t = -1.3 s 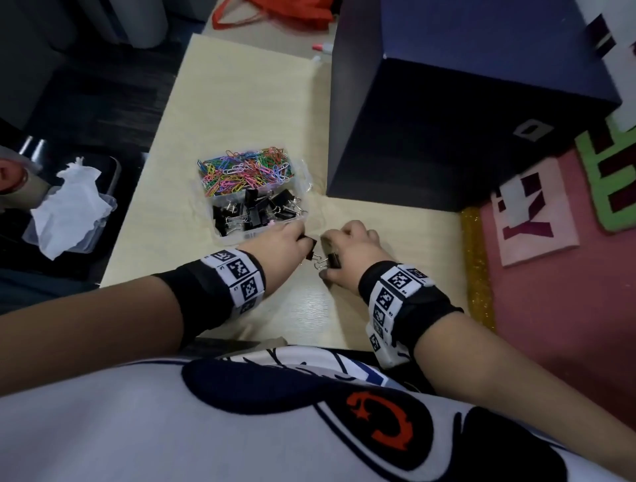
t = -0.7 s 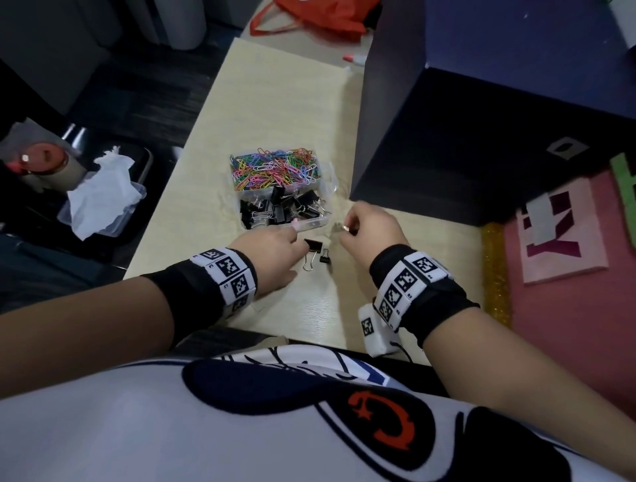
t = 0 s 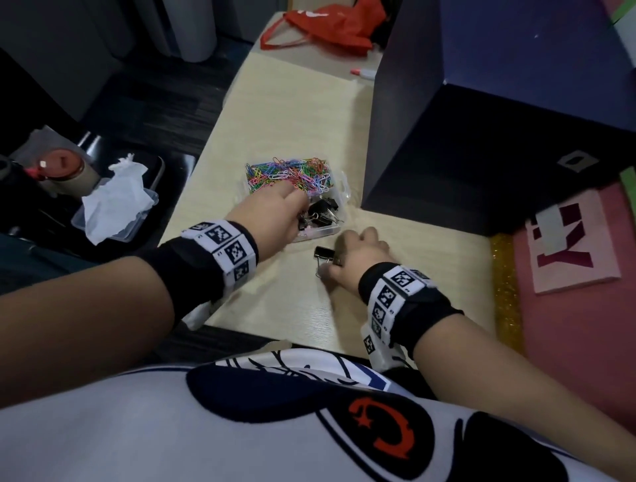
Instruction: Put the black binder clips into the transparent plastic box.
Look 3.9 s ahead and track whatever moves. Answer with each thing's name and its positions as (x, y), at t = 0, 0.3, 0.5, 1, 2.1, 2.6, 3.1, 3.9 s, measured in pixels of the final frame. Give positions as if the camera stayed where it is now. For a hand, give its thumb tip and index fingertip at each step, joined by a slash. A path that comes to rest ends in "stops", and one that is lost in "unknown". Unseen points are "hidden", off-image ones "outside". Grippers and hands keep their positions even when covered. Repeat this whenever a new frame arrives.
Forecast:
transparent plastic box of clips: (295, 197) (295, 197) (296, 200) (306, 209) (301, 224) (317, 226) (329, 238) (332, 245)
black binder clip: (325, 255) (324, 257) (343, 252) (350, 205) hidden hidden hidden hidden
left hand: (294, 222)/(301, 208) (284, 232)/(285, 225) (287, 235)/(293, 231) (273, 184)/(274, 168) (263, 187)/(261, 191) (277, 205)/(268, 209) (284, 231)/(273, 242) (283, 237)/(277, 245)
right hand: (323, 265)/(345, 242) (328, 263)/(323, 247) (351, 257)/(344, 243) (348, 216)/(347, 199) (325, 242)/(315, 232) (361, 245)/(349, 223) (385, 243)/(386, 245) (374, 263)/(376, 267)

